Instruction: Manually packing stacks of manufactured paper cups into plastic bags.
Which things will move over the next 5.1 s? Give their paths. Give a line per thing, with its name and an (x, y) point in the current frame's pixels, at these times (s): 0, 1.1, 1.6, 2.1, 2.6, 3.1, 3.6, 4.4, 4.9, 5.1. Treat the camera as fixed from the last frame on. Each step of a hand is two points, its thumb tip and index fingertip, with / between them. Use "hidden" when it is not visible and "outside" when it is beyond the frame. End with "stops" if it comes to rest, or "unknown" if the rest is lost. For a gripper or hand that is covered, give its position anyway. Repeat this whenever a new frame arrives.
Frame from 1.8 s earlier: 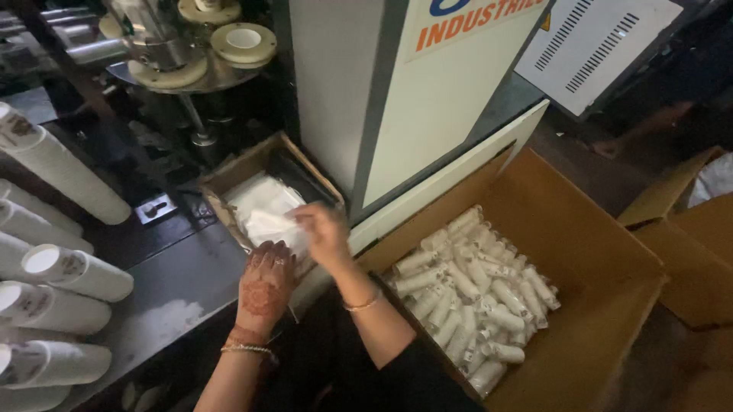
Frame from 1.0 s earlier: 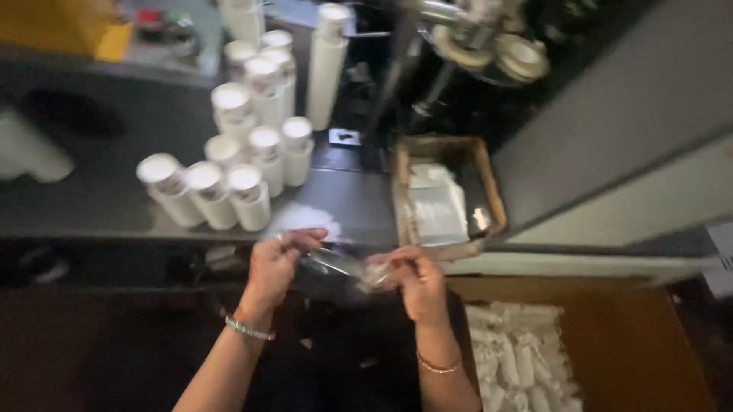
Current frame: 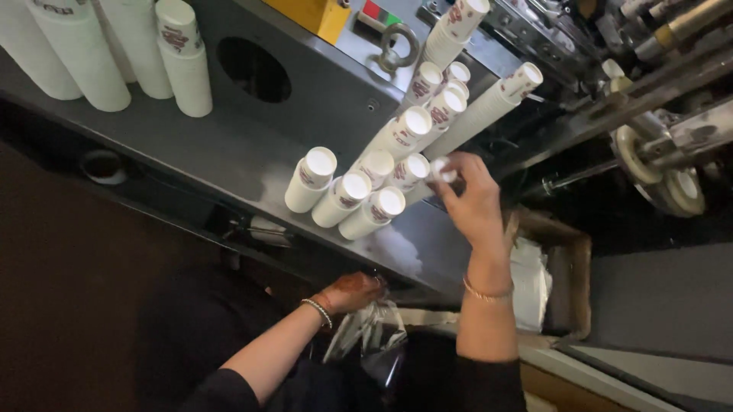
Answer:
clear plastic bag: (369, 330) (362, 321) (405, 329) (421, 331) (402, 374) (434, 265) (408, 313) (427, 351) hidden hidden
clear plastic bag: hidden hidden hidden hidden hidden hidden hidden (387, 343) (430, 356) (425, 332)
short stack of paper cups: (426, 183) (428, 225) (418, 241) (418, 241) (418, 241) (432, 236) (406, 308) (427, 351) hidden hidden
left hand: (377, 295)/(378, 293) (384, 298)/(378, 297) (408, 314)/(406, 310) (410, 292)/(418, 282) (427, 337)/(415, 332) (422, 238)/(422, 236) (384, 267)/(384, 262) (427, 318)/(425, 307) (460, 353)/(454, 344) (438, 311)/(432, 305)
right hand: (435, 180)/(446, 165) (440, 227)/(455, 217) (462, 278)/(464, 271) (449, 328)/(438, 331) (418, 293)/(417, 296) (460, 213)/(459, 212) (417, 262)/(415, 259) (453, 339)/(457, 320) (475, 356)/(476, 330) (419, 346)/(420, 329)

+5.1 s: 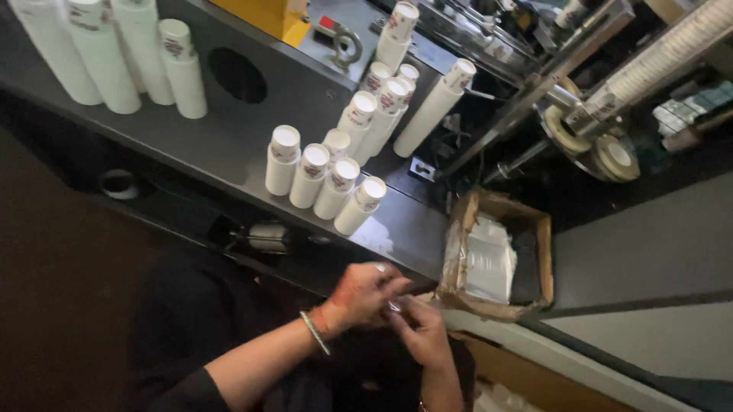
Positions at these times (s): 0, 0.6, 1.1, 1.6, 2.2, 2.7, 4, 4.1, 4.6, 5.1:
clear plastic bag: (395, 309) (394, 296) (387, 320) (386, 323) (401, 218) (352, 297) hidden hidden hidden hidden
short stack of paper cups: (360, 206) (360, 206) (360, 206) (360, 206) (366, 204) (351, 291) hidden hidden hidden hidden
left hand: (404, 284)/(400, 281) (368, 267)/(368, 266) (385, 284)/(382, 278) (388, 308)/(378, 305) (349, 196)/(352, 201) (343, 255)/(344, 252) (415, 241)/(412, 241) (415, 243)/(415, 243) (419, 246)/(418, 247) (411, 239)/(410, 238)
right hand: (392, 325)/(392, 310) (425, 315)/(401, 323) (409, 304)/(401, 304) (387, 282)/(388, 283) (382, 179)/(382, 184) (361, 240)/(362, 236) (606, 313)/(599, 305) (699, 187)/(685, 188) outside outside

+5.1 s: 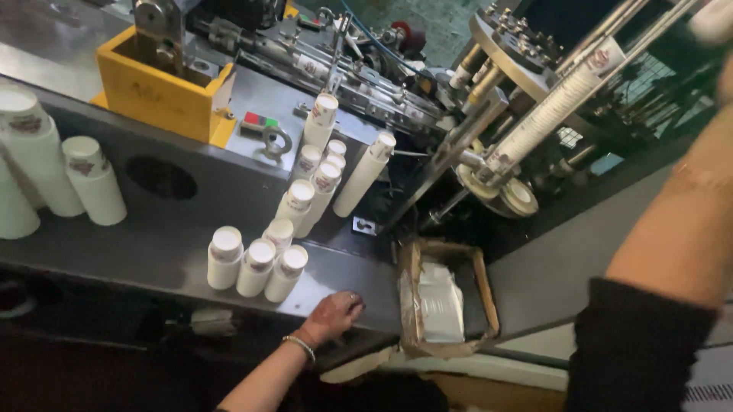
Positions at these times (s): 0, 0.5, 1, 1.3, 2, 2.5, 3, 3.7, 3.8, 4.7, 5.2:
long stack of paper cups: (712, 23) (446, 296) (399, 300) (361, 297) (351, 272) (352, 274) (328, 308) (303, 299) (302, 301) (291, 271) (291, 271)
tall stack of paper cups: (364, 174) (364, 174) (364, 174) (364, 174) (364, 174) (364, 174) (364, 174) (364, 174) (364, 174) (379, 183) (382, 278)
left hand: (361, 308)/(360, 307) (364, 255)/(382, 253) (326, 334)/(312, 312) (333, 330)/(319, 304) (317, 308)/(314, 316) (318, 307)/(319, 318) (305, 329)/(302, 331) (317, 314)/(311, 330) (320, 315)/(316, 335) (341, 318)/(338, 321) (343, 312)/(333, 314)
right hand: (721, 38)/outside (407, 346)/(411, 316) (492, 299)/(485, 273) (384, 309)/(382, 268) (337, 296)/(345, 262) (328, 296)/(333, 268) (325, 331)/(330, 302) (333, 311)/(333, 276) (325, 312)/(329, 279) (370, 175)/(395, 151) (375, 285)/(369, 253)

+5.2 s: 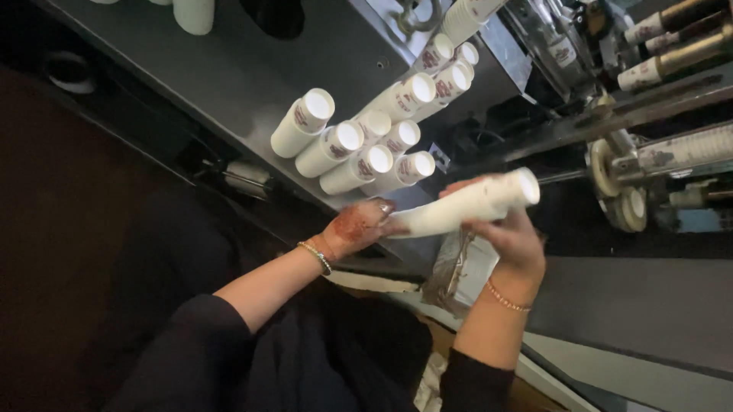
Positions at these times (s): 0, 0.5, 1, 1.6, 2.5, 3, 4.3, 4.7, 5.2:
tall stack of paper cups: (460, 207) (442, 213) (437, 196) (513, 219) (403, 218) (398, 216) (415, 221) (432, 204) (439, 198)
short stack of paper cups: hidden hidden hidden (387, 196) (374, 194) (374, 194) (389, 200) (406, 181) (421, 169)
medium stack of paper cups: (447, 87) (447, 87) (447, 87) (447, 87) (447, 87) (447, 87) (474, 244) (466, 249) (406, 198)
left hand: (402, 222)/(388, 218) (378, 231)/(369, 201) (374, 210)/(363, 214) (376, 207)/(359, 223) (388, 224)/(381, 226) (373, 249)/(362, 246) (385, 241)/(368, 236) (408, 221)/(393, 222) (356, 211)/(348, 213)
right hand: (465, 217)/(474, 179) (412, 227)/(430, 198) (397, 208)/(425, 174) (442, 205)/(469, 179) (405, 236)/(417, 200) (480, 204)/(502, 171) (484, 253)/(495, 228) (457, 259)/(480, 231) (400, 212)/(418, 179)

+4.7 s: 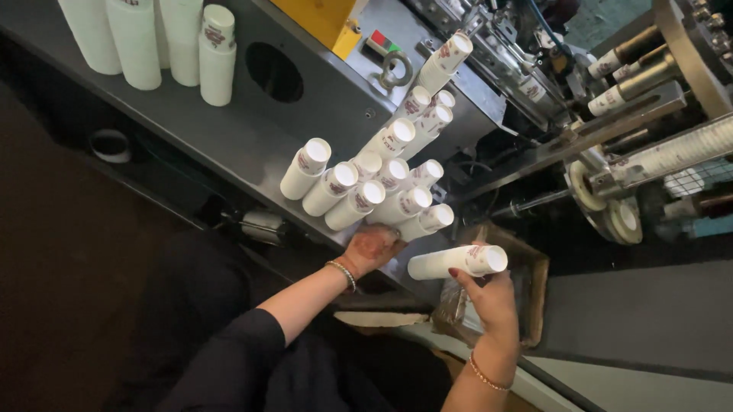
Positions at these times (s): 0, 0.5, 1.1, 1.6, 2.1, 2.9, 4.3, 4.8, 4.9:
tall stack of paper cups: (424, 223) (435, 207) stops
short stack of paper cups: (401, 207) (416, 187) stops
medium stack of paper cups: (458, 262) (399, 217) (397, 213) (400, 197) stops
medium stack of paper cups: (431, 126) (431, 126) (431, 126) (431, 126) (454, 116) (454, 248) (390, 235) (392, 241) (395, 239)
tall stack of paper cups: (386, 142) (386, 142) (386, 142) (386, 142) (386, 142) (386, 142) (386, 142) (410, 141) (430, 140)
left hand: (406, 243)/(393, 246) (358, 234)/(351, 237) (377, 234)/(366, 244) (354, 275)/(345, 278) (332, 285)/(332, 283) (349, 258)/(347, 256) (387, 263)/(368, 272) (378, 265)/(361, 265) (381, 268)/(366, 261)
right hand: (452, 273)/(471, 247) (395, 229)/(408, 200) (391, 227)/(401, 206) (446, 207)/(470, 177) (444, 121)/(466, 103) (447, 260)/(465, 237) (447, 214)/(475, 186) (404, 148)/(430, 118) (421, 149)/(445, 118)

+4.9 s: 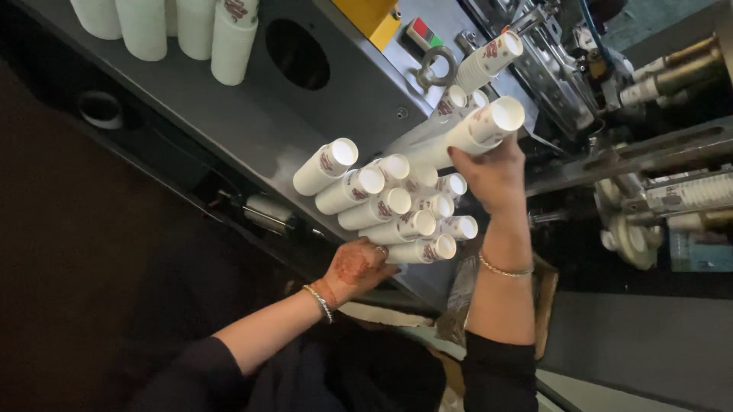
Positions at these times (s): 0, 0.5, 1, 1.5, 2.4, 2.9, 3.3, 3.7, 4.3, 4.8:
medium stack of paper cups: (420, 250) (435, 228) (440, 218) (441, 216) (449, 227) stops
tall stack of paper cups: (460, 140) (503, 148) (501, 137) (514, 125) (490, 275) (465, 275) (464, 238) (461, 227) (466, 227) (431, 255)
left hand: (396, 271)/(381, 262) (405, 246)/(397, 246) (404, 243)/(397, 242) (404, 242)/(399, 241) (415, 251)/(404, 250) (415, 271)/(417, 246) (381, 252)/(375, 247) (393, 239)/(380, 241) (397, 245)/(388, 253) (392, 257)/(374, 265)
right hand: (450, 150)/(480, 118) (474, 165)/(490, 141) (481, 157)/(494, 127) (458, 160)/(475, 145) (417, 274)/(434, 252) (429, 291)/(450, 252) (431, 248)/(453, 220) (421, 236)/(448, 209) (424, 236)/(450, 211) (400, 266)/(413, 249)

